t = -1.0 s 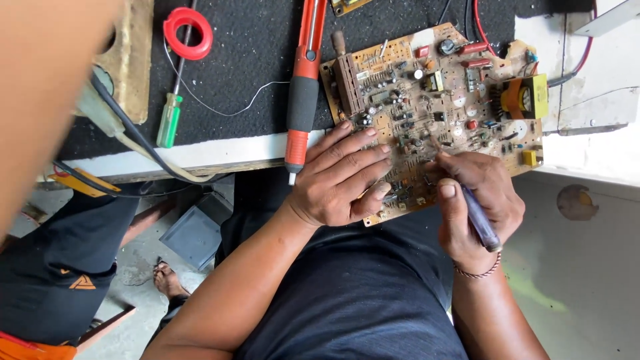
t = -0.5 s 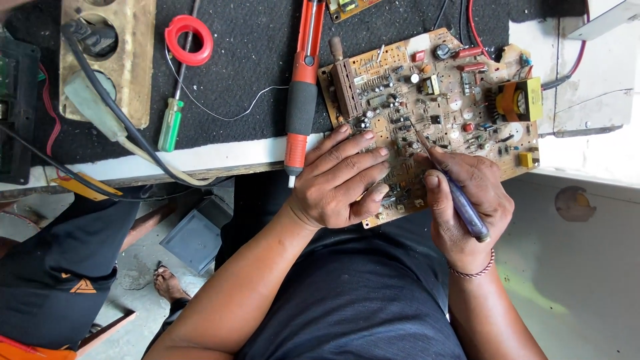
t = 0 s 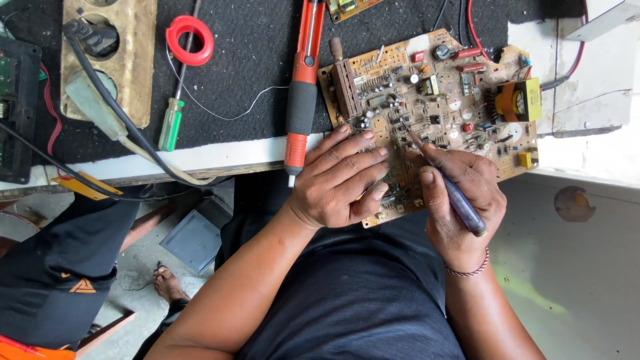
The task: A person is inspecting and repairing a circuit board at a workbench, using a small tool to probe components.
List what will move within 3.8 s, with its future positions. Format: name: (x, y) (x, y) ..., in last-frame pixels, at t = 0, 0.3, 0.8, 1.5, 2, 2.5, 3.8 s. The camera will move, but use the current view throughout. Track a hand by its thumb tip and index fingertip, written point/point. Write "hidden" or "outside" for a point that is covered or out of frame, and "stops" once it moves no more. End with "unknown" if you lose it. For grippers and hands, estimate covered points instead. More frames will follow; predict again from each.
small screwdriver with purple handle: (446, 183) (446, 183) (443, 186) (465, 175) (458, 178) (468, 178) (523, 215)
right hand: (429, 170)/(431, 151) (429, 170)/(431, 151) (422, 175)/(423, 156) (445, 158)/(439, 143) (442, 162)/(437, 146) (449, 162)/(442, 150) (503, 208)/(512, 192)

